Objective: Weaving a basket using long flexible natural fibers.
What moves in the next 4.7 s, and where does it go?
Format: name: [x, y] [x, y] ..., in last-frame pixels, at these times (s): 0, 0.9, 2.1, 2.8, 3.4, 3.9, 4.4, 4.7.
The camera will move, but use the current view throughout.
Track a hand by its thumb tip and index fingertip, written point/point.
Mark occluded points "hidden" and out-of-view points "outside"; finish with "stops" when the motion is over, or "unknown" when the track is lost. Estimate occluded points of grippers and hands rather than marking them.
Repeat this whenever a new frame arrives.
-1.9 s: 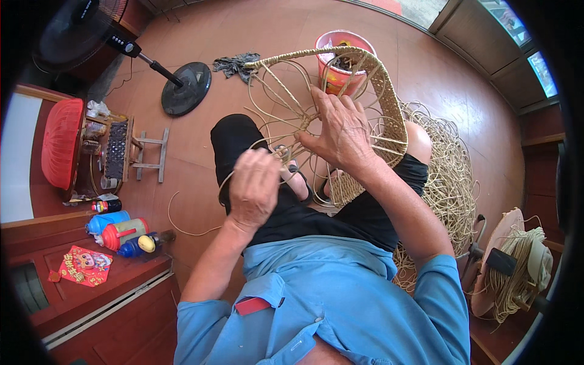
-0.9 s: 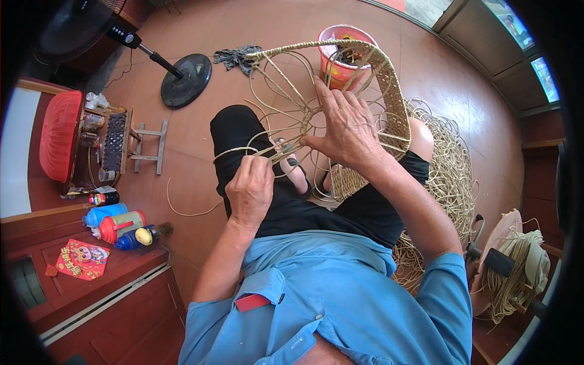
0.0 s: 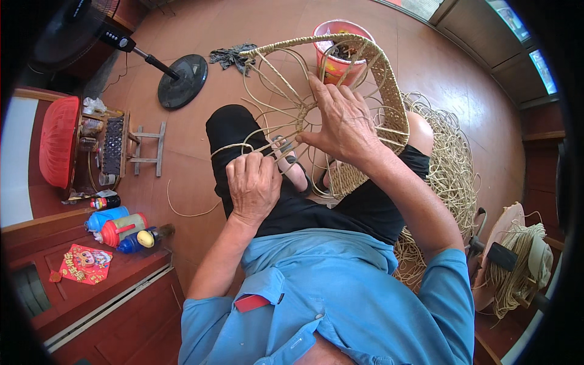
partly woven wire-frame basket: [321, 109] [324, 110] [326, 107] [362, 70] [357, 62] [375, 51] [315, 71] [302, 87]
long fiber weaving strand: [230, 147] [232, 154] [229, 153] [187, 105] [147, 148] [218, 155] [268, 42] [253, 94]
left hand: [272, 165]/[270, 163] [348, 174]/[347, 174] [351, 177]/[343, 178] [169, 134]/[162, 126] [146, 161]/[136, 161] [149, 196]/[146, 191] [259, 118]/[237, 100] [215, 100]/[211, 63]
right hand: [306, 133]/[314, 77] [314, 128]/[316, 79] [305, 112]/[297, 103] [361, 35]/[370, 21] [372, 37]/[378, 20] [390, 31]/[400, 23] [328, 65]/[337, 60] [318, 100]/[324, 87]

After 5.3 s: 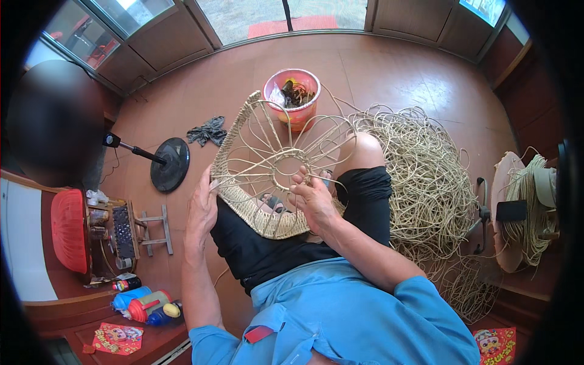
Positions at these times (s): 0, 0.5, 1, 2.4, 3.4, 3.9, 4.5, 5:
long fiber weaving strand: [228, 178] [219, 171] [234, 104] [270, 122] [256, 113] [266, 129] [236, 174] [209, 180]
left hand: [213, 184]/[213, 165] [205, 167]/[212, 160] [218, 92]/[212, 101] [288, 154]/[290, 143] [252, 110]/[246, 103] [270, 142]/[262, 136] [227, 187]/[222, 177] [197, 188]/[194, 183]
right hand: [292, 186]/[298, 170] [319, 177]/[316, 156] [304, 174]/[300, 146] [297, 180]/[296, 145] [295, 170]/[281, 145] [293, 169]/[280, 148] [289, 175]/[269, 158] [288, 176]/[270, 160]

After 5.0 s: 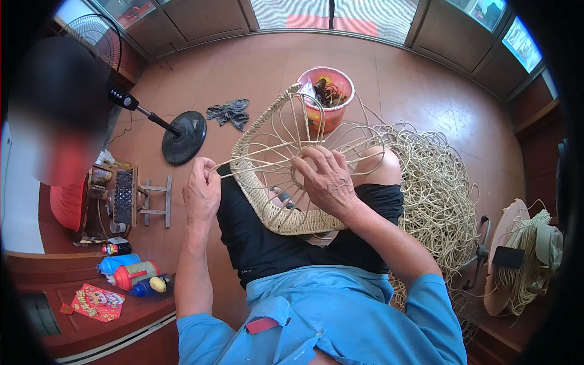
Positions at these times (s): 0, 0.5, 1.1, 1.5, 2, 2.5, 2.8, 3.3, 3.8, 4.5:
long fiber weaving strand: [226, 163] [232, 111] [222, 119] [257, 189] [238, 184] [186, 229] [170, 240] [214, 216] [247, 191] [248, 160]
left hand: [212, 169]/[210, 163] [221, 126]/[221, 117] [255, 152]/[260, 142] [277, 207]/[283, 195] [243, 214]/[235, 189] [159, 247]/[157, 244] [150, 257]/[151, 257] [168, 247]/[168, 243] [250, 201]/[251, 192] [244, 173]/[247, 164]
right hand: [308, 177]/[295, 157] [302, 176]/[291, 154] [300, 175]/[290, 155] [309, 171]/[297, 154] [290, 172]/[297, 156] [287, 168]/[297, 154] [285, 170]/[295, 156] [288, 170]/[296, 156] stops

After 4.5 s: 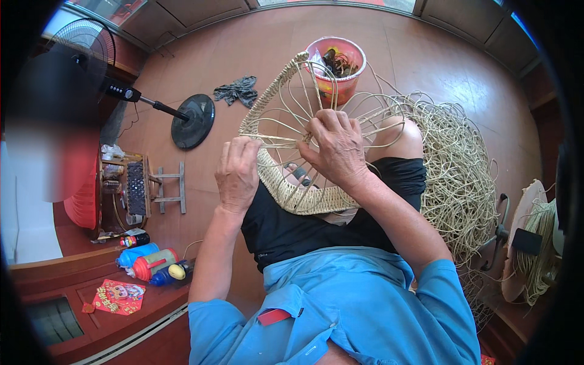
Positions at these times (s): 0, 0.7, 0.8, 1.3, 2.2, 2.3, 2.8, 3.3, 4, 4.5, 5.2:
long fiber weaving strand: [257, 138] [256, 139] [245, 147] [237, 140] [235, 139] [235, 139] [238, 147] stops
left hand: [254, 151]/[257, 142] [272, 161]/[275, 150] [282, 170]/[284, 161] [306, 202]/[309, 191] [286, 184]/[283, 180] [286, 181]/[282, 178] [341, 196]/[342, 190] [307, 212]/[312, 197] [302, 205]/[303, 197] [306, 201]/[304, 202] [359, 185]/[361, 180]
right hand: [304, 143]/[312, 126] [305, 143]/[313, 127] [306, 144]/[313, 127] [313, 154]/[312, 127] [312, 154]/[310, 124] [311, 154]/[310, 125] [316, 155]/[312, 124] [319, 165]/[310, 123] [319, 161]/[312, 123] [319, 164]/[310, 122] [331, 141]/[308, 121]

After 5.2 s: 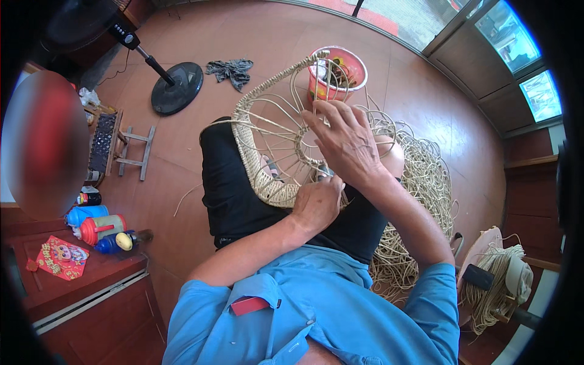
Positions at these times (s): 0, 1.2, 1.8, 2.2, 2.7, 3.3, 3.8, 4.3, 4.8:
partly woven wire-frame basket: [305, 135] [400, 82] [344, 71] [310, 102] [311, 139] stops
long fiber weaving strand: [226, 122] [204, 176] [256, 128] [213, 133] [260, 117] [250, 137] [241, 140] [253, 93] [282, 89]
left hand: [334, 190]/[336, 185] [142, 201]/[125, 195] [254, 87]/[239, 65] [221, 70]/[223, 60] [246, 92]/[244, 79] [237, 133]/[233, 129] [229, 143]/[223, 148] [240, 88]/[232, 90] [274, 78]/[268, 75]
right hand: [322, 141]/[307, 115] [407, 79]/[417, 72] [355, 71]/[363, 66] [307, 123]/[312, 115] [313, 154]/[309, 152] [320, 156]/[314, 158] [322, 171]/[326, 151] [310, 152]/[302, 122] [305, 157]/[302, 122]

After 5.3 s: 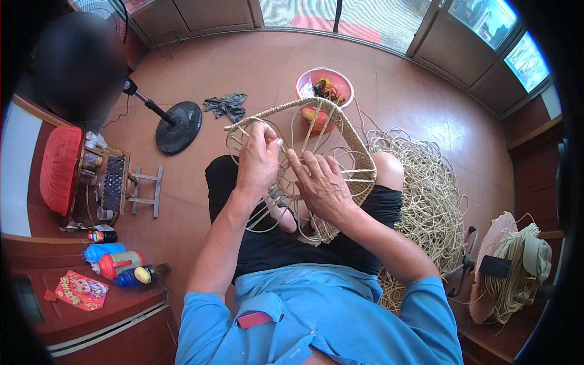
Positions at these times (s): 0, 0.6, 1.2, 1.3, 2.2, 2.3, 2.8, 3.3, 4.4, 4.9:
long fiber weaving strand: [266, 123] [256, 165] [251, 127] [250, 130] [262, 149] [267, 160] [261, 195] [212, 200] [227, 191] [207, 171]
left hand: [274, 138]/[271, 136] [256, 182]/[254, 173] [238, 129]/[239, 127] [242, 136]/[240, 137] [264, 175]/[259, 169] [277, 193]/[273, 187] [254, 215]/[251, 207] [197, 217]/[198, 208] [221, 183]/[210, 170] [209, 129]/[213, 129]
right hand: [303, 181]/[292, 151] [304, 184]/[282, 163] [300, 182]/[276, 160] [300, 182]/[277, 160] [303, 183]/[277, 163] [303, 184]/[278, 164] [279, 181]/[281, 164] [277, 178]/[281, 164] [271, 178]/[279, 167] [271, 179]/[279, 168]

